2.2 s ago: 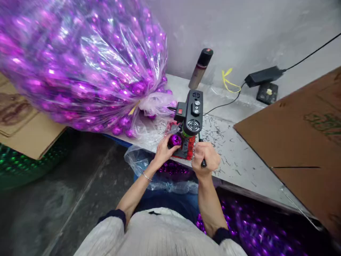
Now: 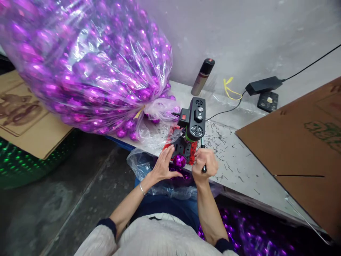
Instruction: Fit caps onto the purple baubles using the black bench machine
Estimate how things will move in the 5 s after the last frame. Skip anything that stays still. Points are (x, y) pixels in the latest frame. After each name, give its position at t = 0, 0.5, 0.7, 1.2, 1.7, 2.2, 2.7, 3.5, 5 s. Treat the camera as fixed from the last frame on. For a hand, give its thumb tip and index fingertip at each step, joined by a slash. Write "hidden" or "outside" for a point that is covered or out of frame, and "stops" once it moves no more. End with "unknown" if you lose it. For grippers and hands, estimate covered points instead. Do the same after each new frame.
purple bauble: hidden (157, 121) (164, 135) (170, 147) (187, 178) (190, 178) (175, 140) stops
black lever handle of the bench machine: (204, 164) (201, 163) (205, 163) (206, 162) (206, 155) stops
left hand: (182, 172)/(174, 147) (163, 121)/(157, 117) (168, 138)/(160, 128) (175, 151)/(170, 138) (187, 185)/(189, 167) (189, 188)/(189, 170) (179, 145)/(172, 133) stops
right hand: (200, 154)/(194, 160) (198, 155)/(193, 162) (200, 153)/(195, 159) (201, 152)/(196, 157) (179, 180)/(188, 165) (191, 183)/(197, 167) (182, 187)/(183, 175) (183, 187)/(183, 176) (180, 187)/(179, 176)

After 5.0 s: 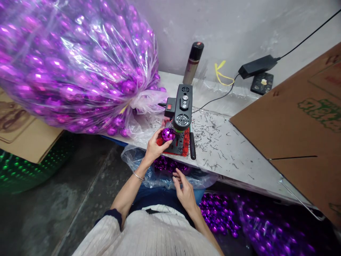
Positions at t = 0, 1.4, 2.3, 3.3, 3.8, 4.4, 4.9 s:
purple bauble: (168, 134) (168, 135) (188, 188) hidden hidden hidden hidden
left hand: (171, 140)/(165, 129) (171, 141)/(164, 128) (188, 200)/(191, 179) (136, 115)/(140, 108) (148, 113)/(147, 108) (154, 136)/(161, 138) (159, 147)/(161, 138)
right hand: (174, 179)/(174, 169) (174, 179)/(173, 169) (184, 194)/(191, 180) (224, 181)/(240, 177) (189, 173)/(196, 168) (191, 173)/(195, 166) (188, 172)/(188, 165)

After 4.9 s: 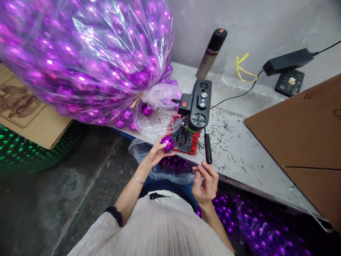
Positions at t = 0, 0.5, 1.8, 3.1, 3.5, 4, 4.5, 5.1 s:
purple bauble: (168, 144) (174, 135) (184, 135) (184, 136) (185, 134) (180, 170) hidden hidden
purple bauble: (147, 110) (147, 110) (147, 110) (147, 110) (147, 110) (147, 110) (160, 121) (177, 136)
black lever handle of the bench machine: (208, 149) (208, 149) (208, 149) (198, 157) (196, 155) (203, 155) (202, 155) (209, 153)
left hand: (168, 144)/(169, 135) (180, 141)/(174, 129) (186, 143)/(186, 130) (187, 144)/(184, 129) (187, 142)/(184, 128) (178, 162)/(175, 144) (151, 108)/(153, 103) (181, 143)/(175, 131)
right hand: (196, 172)/(199, 166) (195, 172)/(198, 165) (199, 171)/(201, 163) (196, 155)/(191, 155) (194, 153)/(190, 154) (200, 146)/(193, 152) (198, 146)/(193, 154) (204, 142)/(198, 150)

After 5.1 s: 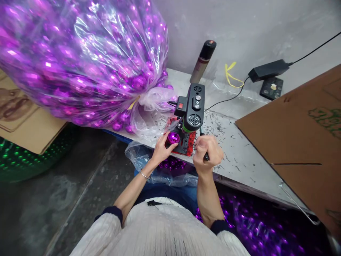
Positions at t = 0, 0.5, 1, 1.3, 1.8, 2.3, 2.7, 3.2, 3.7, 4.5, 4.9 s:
purple bauble: (174, 138) (179, 136) (181, 137) (181, 138) (180, 137) (180, 137) hidden hidden hidden hidden hidden
black lever handle of the bench machine: (205, 151) (203, 152) (203, 154) (198, 156) (194, 156) (206, 152) (205, 154) stops
left hand: (177, 144)/(172, 132) (182, 143)/(178, 129) (183, 146)/(181, 130) (183, 146)/(180, 130) (182, 146)/(180, 130) (183, 146)/(180, 130) (176, 180)/(175, 164) unknown
right hand: (200, 141)/(194, 149) (199, 143)/(194, 150) (197, 145)/(192, 152) (193, 150)/(189, 154) (191, 153)/(186, 155) (202, 143)/(195, 151) (200, 144)/(194, 153) (198, 145)/(193, 153) stops

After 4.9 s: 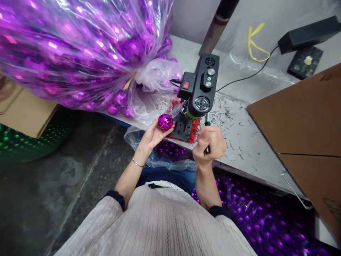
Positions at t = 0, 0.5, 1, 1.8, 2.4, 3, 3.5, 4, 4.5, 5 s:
purple bauble: (165, 122) (171, 123) (177, 120) (183, 123) stops
black lever handle of the bench machine: (207, 142) (216, 138) (212, 140) (209, 143) (209, 142) (209, 143) (205, 144) (200, 145) stops
left hand: (159, 115)/(169, 118) (168, 117)/(172, 119) (181, 124)/(175, 115) (185, 131)/(183, 116) stops
right hand: (202, 134)/(196, 141) (211, 127)/(201, 135) (206, 131)/(199, 138) (203, 134)/(196, 140) (204, 134)/(198, 141) (203, 134)/(197, 140) (200, 137)/(193, 142) (196, 141)/(191, 143) stops

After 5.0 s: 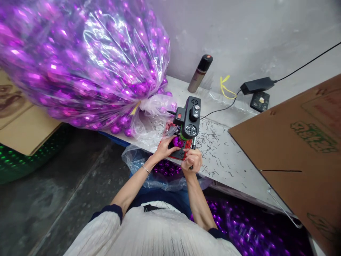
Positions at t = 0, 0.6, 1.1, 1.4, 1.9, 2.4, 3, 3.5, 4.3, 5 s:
purple bauble: (178, 143) (176, 167) hidden hidden hidden hidden hidden hidden hidden hidden
purple bauble: hidden hidden hidden hidden (164, 137) (175, 142) (178, 143) (178, 143) (178, 143) hidden
black lever handle of the bench machine: (192, 161) (199, 159) (197, 160) (196, 160) (201, 158) (202, 158) (199, 160) (193, 162) (199, 160) (196, 161)
left hand: (180, 149)/(177, 137) (177, 174)/(181, 165) (151, 113)/(152, 108) unknown
right hand: (189, 160)/(184, 161) (197, 149)/(191, 157) (194, 152)/(187, 158) (193, 152)/(187, 159) (197, 148)/(192, 156) (197, 149)/(192, 156) (194, 153)/(190, 159) (190, 159)/(185, 161) (195, 152)/(189, 157) (194, 153)/(188, 160)

